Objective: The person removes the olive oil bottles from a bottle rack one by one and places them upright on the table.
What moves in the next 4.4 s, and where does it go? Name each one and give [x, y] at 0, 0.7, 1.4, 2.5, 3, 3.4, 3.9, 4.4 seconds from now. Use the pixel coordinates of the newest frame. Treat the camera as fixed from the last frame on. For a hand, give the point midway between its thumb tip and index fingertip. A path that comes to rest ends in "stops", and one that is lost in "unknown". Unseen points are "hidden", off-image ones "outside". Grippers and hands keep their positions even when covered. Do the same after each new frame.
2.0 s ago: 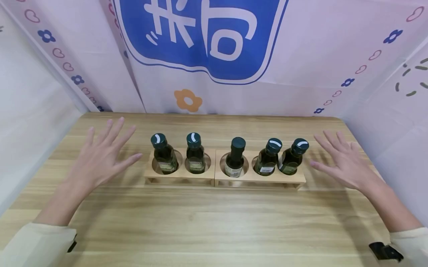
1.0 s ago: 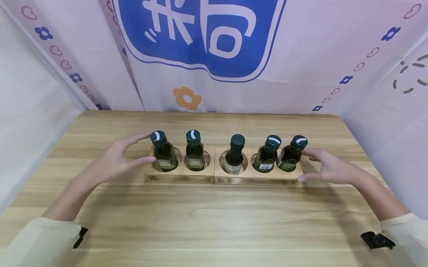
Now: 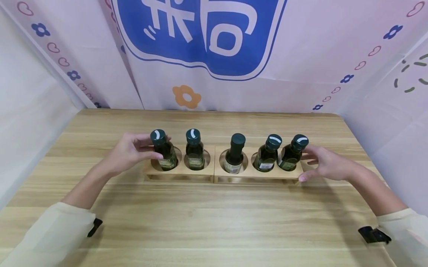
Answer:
green olive oil bottle with white-marked cap: [165, 151] [165, 151] [165, 151] [164, 149] [161, 146] [162, 146] [161, 143] [158, 135]
left hand: [161, 149] [161, 149] [161, 149] [160, 146] [159, 141] [159, 141] [158, 138] [154, 131]

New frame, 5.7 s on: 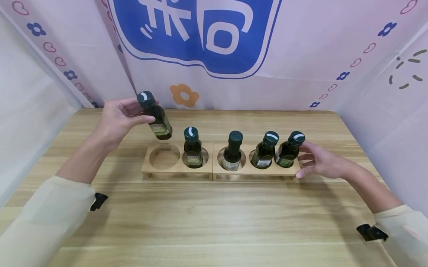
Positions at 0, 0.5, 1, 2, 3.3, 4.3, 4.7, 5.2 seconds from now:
left hand: [151, 109] [152, 109] [154, 110] [157, 114] [151, 114] [154, 127] [166, 132] [179, 139]

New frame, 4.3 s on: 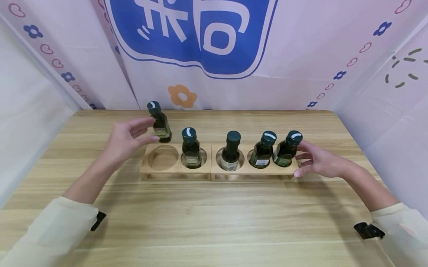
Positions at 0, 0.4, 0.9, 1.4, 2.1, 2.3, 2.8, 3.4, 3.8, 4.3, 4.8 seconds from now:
left hand: [152, 128] [164, 133] [177, 139] [184, 144] [187, 147] [188, 147] [187, 148] [188, 147] stops

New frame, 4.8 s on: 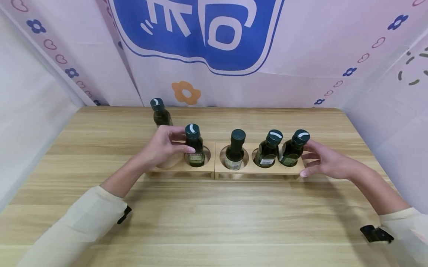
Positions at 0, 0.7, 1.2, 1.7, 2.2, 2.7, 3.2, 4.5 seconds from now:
green olive oil bottle with white-marked cap: [195, 145] [194, 143] [193, 138] [193, 134] [195, 124] [196, 116] stops
left hand: [191, 143] [189, 141] [188, 135] [187, 129] [189, 120] [191, 110] [191, 106] [192, 110]

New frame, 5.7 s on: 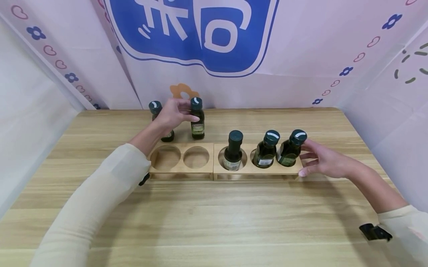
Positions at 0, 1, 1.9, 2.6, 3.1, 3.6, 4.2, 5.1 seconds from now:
left hand: [193, 113] [191, 113] [189, 109] [180, 113] [182, 125] [198, 134] [217, 137] [231, 144]

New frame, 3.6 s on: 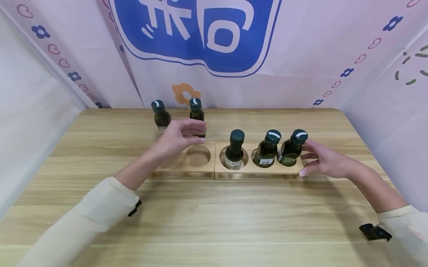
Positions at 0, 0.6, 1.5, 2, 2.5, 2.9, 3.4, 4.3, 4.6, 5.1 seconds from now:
left hand: [200, 133] [218, 137] [232, 143] [234, 149] stops

